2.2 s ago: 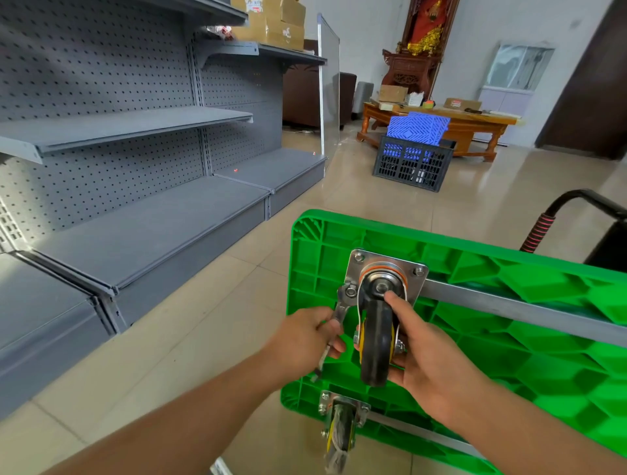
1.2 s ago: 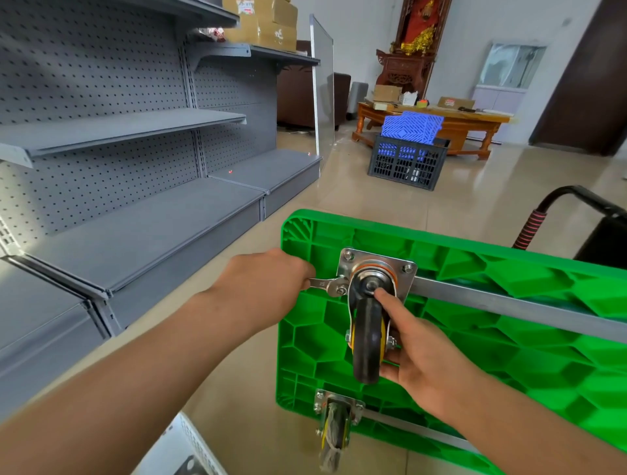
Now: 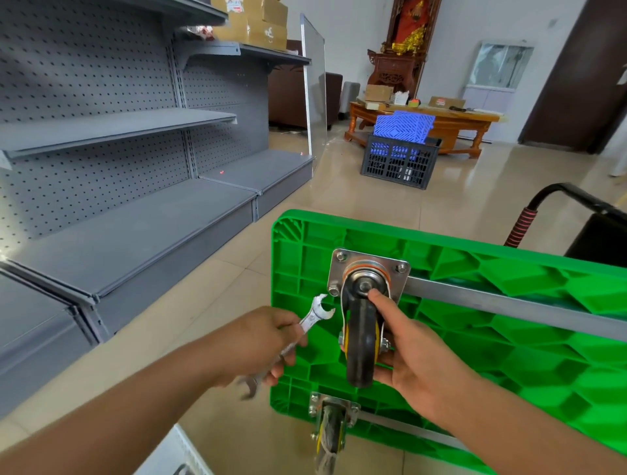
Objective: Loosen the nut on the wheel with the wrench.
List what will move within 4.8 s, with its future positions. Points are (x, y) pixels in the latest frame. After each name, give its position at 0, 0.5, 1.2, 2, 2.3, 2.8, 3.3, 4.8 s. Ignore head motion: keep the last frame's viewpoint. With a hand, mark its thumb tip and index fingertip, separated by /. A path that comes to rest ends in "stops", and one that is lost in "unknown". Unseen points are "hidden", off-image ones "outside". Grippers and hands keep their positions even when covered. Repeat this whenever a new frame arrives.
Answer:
silver open-end wrench: (289, 345) (300, 284) (302, 280) (317, 357) (301, 341) (318, 330) (311, 330) (314, 334)
left hand: (300, 328)/(302, 349) (285, 273)/(293, 278) (285, 267)/(296, 270) (318, 333)/(328, 350) (323, 312)/(316, 315) (333, 286)/(337, 299) (333, 286)/(335, 300) (341, 280)/(341, 302)

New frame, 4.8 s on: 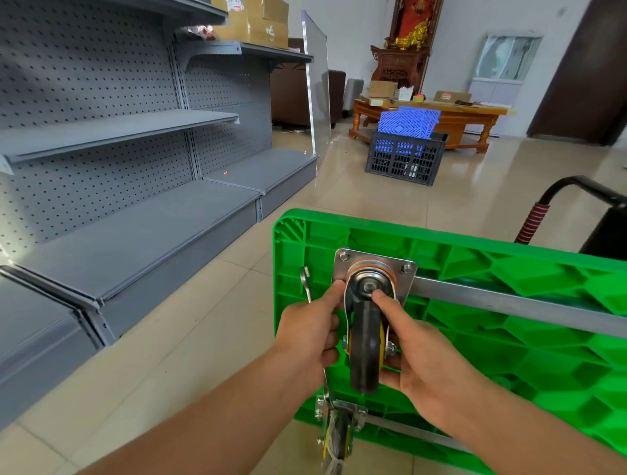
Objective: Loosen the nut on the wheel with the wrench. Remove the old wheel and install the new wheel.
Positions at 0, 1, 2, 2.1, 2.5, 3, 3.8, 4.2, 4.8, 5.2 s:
silver open-end wrench: (317, 338) (311, 364) outside outside outside outside (522, 276) (498, 268) (473, 242) (464, 235)
black and yellow swivel caster wheel: (367, 324) (415, 378) outside outside outside outside stops
green platform cart: (472, 346) (472, 346) (472, 346) (472, 346) (472, 346) (472, 346) (472, 346) (584, 366) (471, 322) (450, 300)
small steel nut: (342, 285) hidden outside outside stops
left hand: (345, 282)/(345, 304) (356, 329)/(344, 342) outside outside outside outside (488, 295)/(494, 285) (376, 236)/(376, 234) (379, 197)/(355, 233) (385, 196)/(366, 229)
right hand: (368, 296)/(349, 320) (393, 325)/(373, 352) outside outside outside outside (501, 279)/(470, 276) (525, 253)/(515, 262) (495, 231)/(503, 227) (475, 215)/(472, 214)

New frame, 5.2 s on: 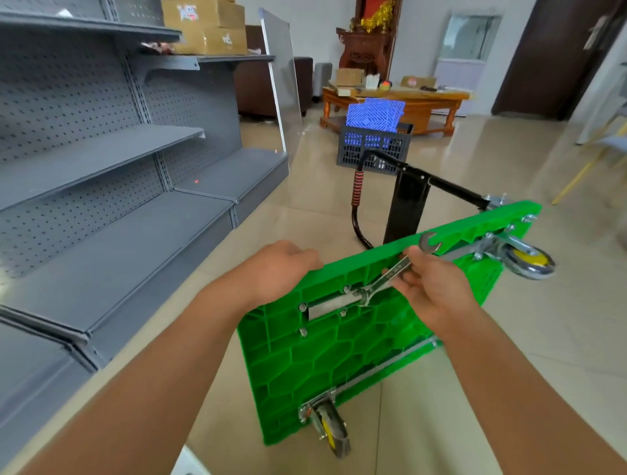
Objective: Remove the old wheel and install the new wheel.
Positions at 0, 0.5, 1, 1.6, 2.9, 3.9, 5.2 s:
silver open-end wrench: (396, 270) (387, 276) (391, 284) (429, 297) (434, 295) (190, 456) (273, 450)
black and yellow swivel caster wheel: outside outside outside outside outside outside (246, 462)
green platform cart: (387, 323) (358, 304) (359, 308) (390, 317) (385, 319) (394, 340) (394, 340)
white plastic basket: (190, 464) (190, 464) (190, 464) (190, 464) (190, 464) outside outside
left hand: (323, 259)/(314, 278) (323, 305)/(335, 308) (324, 324)/(348, 308) (381, 358)/(386, 329) (382, 381)/(368, 356) (175, 470)/(178, 458) (236, 417)/(231, 435)
right hand: (404, 253)/(401, 253) (385, 248)/(378, 247) (388, 252)/(376, 254) (422, 262)/(407, 268) (428, 258)/(413, 274) (178, 474)/outside outside

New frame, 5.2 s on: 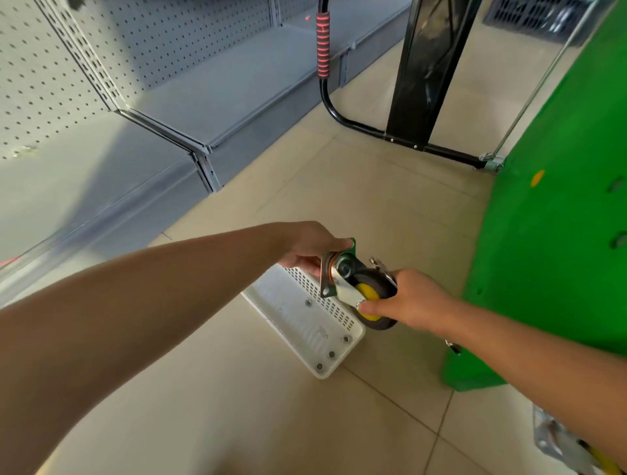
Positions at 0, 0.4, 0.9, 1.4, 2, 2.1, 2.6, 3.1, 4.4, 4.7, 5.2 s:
silver open-end wrench: (392, 281) (429, 306) (477, 339) hidden hidden hidden hidden hidden outside outside outside
black and yellow swivel caster wheel: (360, 284) (373, 323) (381, 317) (389, 306) (508, 98) (610, 17) outside outside outside outside outside
small steel nut: (309, 303) (309, 303) (315, 299) (325, 290) (438, 244) (472, 230) outside outside stops
left hand: (352, 245)/(341, 262) (367, 282)/(355, 297) (317, 307)/(310, 295) (322, 292)/(321, 289) (429, 40)/(451, 33) outside outside outside outside outside outside
right hand: (358, 308)/(369, 300) (357, 338)/(387, 324) (372, 328)/(398, 324) (375, 315)/(405, 314) (466, 79)/(573, 89) outside outside outside outside outside outside

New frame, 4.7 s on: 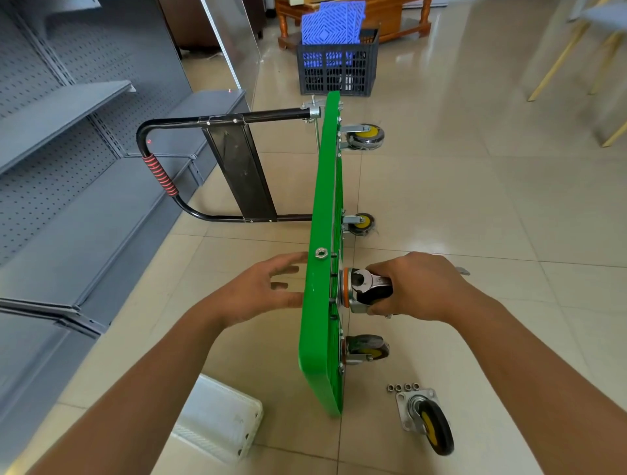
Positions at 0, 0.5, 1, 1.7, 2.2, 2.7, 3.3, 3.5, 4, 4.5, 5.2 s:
silver open-end wrench: (409, 280) (409, 280) (404, 278) (400, 278) (400, 278) (401, 282) (401, 270) (365, 265) (381, 268) (374, 314) (367, 318)
small steel nut: (321, 253) (321, 253) (321, 253) (321, 253) (321, 253) (321, 253) (321, 253) (321, 254) (347, 258) (341, 300) (337, 300)
left hand: (315, 299)/(317, 254) (313, 296)/(316, 254) (311, 296)/(315, 253) (311, 319)/(321, 278) (314, 297)/(317, 252) (296, 268)/(322, 224) (304, 274)/(333, 265) (305, 274)/(341, 254) (307, 283)/(337, 264) (310, 305)/(336, 284) (310, 304)/(334, 283)
right hand: (366, 305)/(366, 280) (361, 308)/(364, 282) (358, 303)/(361, 279) (356, 305)/(358, 280) (354, 306)/(357, 279) (351, 308)/(346, 268) (360, 283)/(367, 273) (325, 265)/(324, 258) (344, 263)/(344, 264) (335, 303)/(336, 305) (330, 305)/(326, 303)

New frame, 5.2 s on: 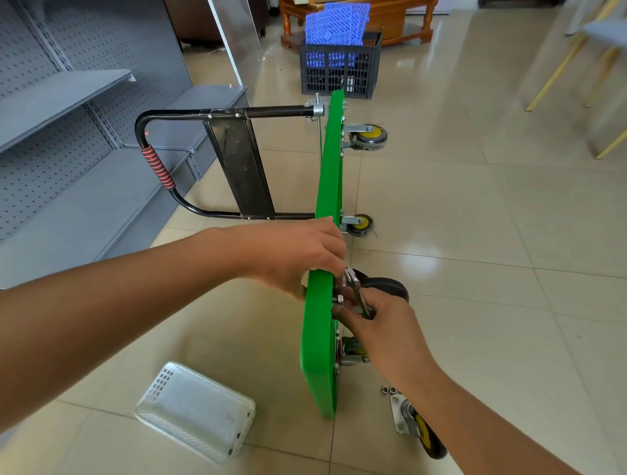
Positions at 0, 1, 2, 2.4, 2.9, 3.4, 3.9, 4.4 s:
silver open-end wrench: (370, 318) (375, 330) (376, 329) (379, 332) (378, 334) (380, 334) (381, 339) (377, 330)
right hand: (332, 304)/(329, 302) (341, 293)/(335, 313) (339, 298)/(333, 308) (341, 301)/(334, 300) (344, 293)/(344, 319) (352, 282)/(346, 316) (351, 324)/(341, 321) (336, 304)/(338, 309)

